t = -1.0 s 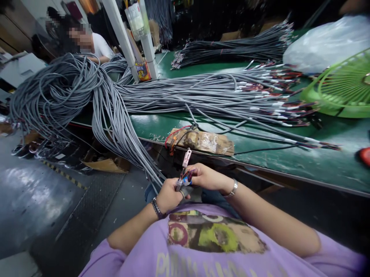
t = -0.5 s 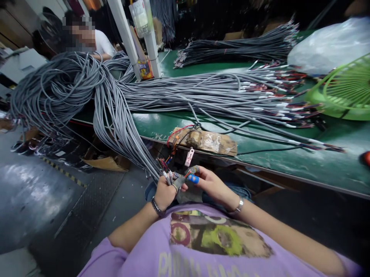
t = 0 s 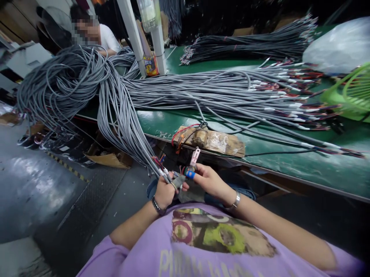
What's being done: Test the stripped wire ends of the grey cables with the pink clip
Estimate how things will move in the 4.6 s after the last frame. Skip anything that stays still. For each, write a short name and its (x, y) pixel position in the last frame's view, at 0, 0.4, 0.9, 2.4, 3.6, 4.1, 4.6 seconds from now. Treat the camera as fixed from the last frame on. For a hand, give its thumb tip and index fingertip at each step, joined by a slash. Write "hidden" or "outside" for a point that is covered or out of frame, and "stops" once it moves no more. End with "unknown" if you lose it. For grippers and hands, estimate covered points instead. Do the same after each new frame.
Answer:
left hand: (186, 175)/(185, 184) (187, 176)/(185, 183) (189, 177)/(188, 185) (189, 178)/(189, 188) (184, 173)/(183, 180) (197, 170)/(193, 178) (197, 172)/(193, 180)
right hand: (185, 173)/(187, 176) (184, 172)/(186, 174) (184, 173)/(188, 178) (185, 174)/(188, 178) (201, 156)/(197, 165) (201, 148)/(192, 160) (199, 145)/(190, 154)

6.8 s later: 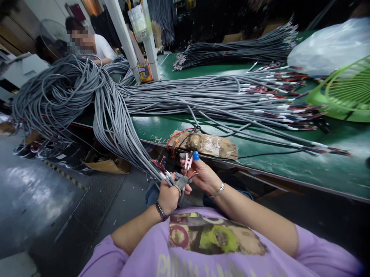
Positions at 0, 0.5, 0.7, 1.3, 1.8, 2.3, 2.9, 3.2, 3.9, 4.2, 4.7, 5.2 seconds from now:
left hand: (187, 175)/(186, 185) (183, 179)/(184, 185) (183, 176)/(184, 183) (186, 174)/(187, 184) (183, 177)/(185, 186) (193, 185)/(189, 189) (182, 180)/(182, 185) (182, 181)/(182, 186) (189, 175)/(189, 182) (191, 176)/(189, 183) (186, 180)/(187, 186) (186, 177)/(187, 182)
right hand: (193, 150)/(184, 159) (193, 152)/(186, 158) (193, 153)/(185, 163) (194, 150)/(185, 159) (201, 155)/(189, 160) (188, 182)/(189, 184) (185, 179)/(188, 181) (192, 173)/(191, 180) (195, 152)/(186, 163) (195, 152)/(185, 161) (193, 154)/(187, 160) (192, 163)/(184, 171)

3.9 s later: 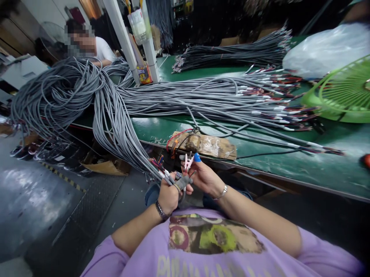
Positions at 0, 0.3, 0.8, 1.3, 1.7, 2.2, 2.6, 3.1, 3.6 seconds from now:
left hand: (190, 175)/(189, 182) (191, 176)/(189, 184) (186, 180)/(187, 186) (186, 177)/(187, 182) (187, 180)/(187, 185) (179, 177)/(180, 185) (183, 176)/(184, 183) (189, 175)/(188, 183) (184, 181)/(184, 185)
right hand: (195, 152)/(186, 163) (195, 152)/(185, 161) (193, 155)/(186, 161) (192, 163)/(184, 171) (184, 175)/(186, 176) (187, 176)/(190, 179) (193, 154)/(186, 162) (194, 152)/(185, 161) (194, 173)/(188, 177)

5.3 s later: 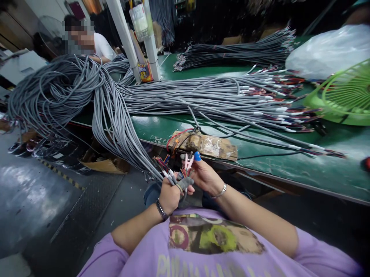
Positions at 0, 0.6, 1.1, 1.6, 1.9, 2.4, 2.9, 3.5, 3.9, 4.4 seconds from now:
left hand: (192, 177)/(190, 184) (191, 181)/(190, 189) (187, 177)/(187, 182) (191, 174)/(189, 184) (190, 177)/(188, 184) (185, 178)/(186, 183) (190, 176)/(190, 184) (189, 181)/(187, 185) (186, 176)/(186, 181) (185, 175)/(184, 181)

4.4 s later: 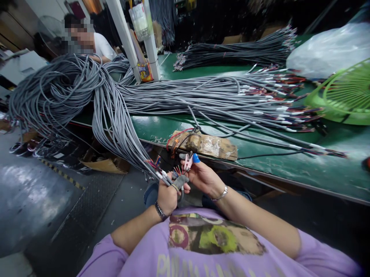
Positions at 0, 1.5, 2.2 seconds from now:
left hand: (184, 175)/(184, 181) (192, 184)/(188, 189) (181, 176)/(183, 181)
right hand: (190, 154)/(186, 159) (187, 179)/(189, 181) (192, 158)/(187, 166)

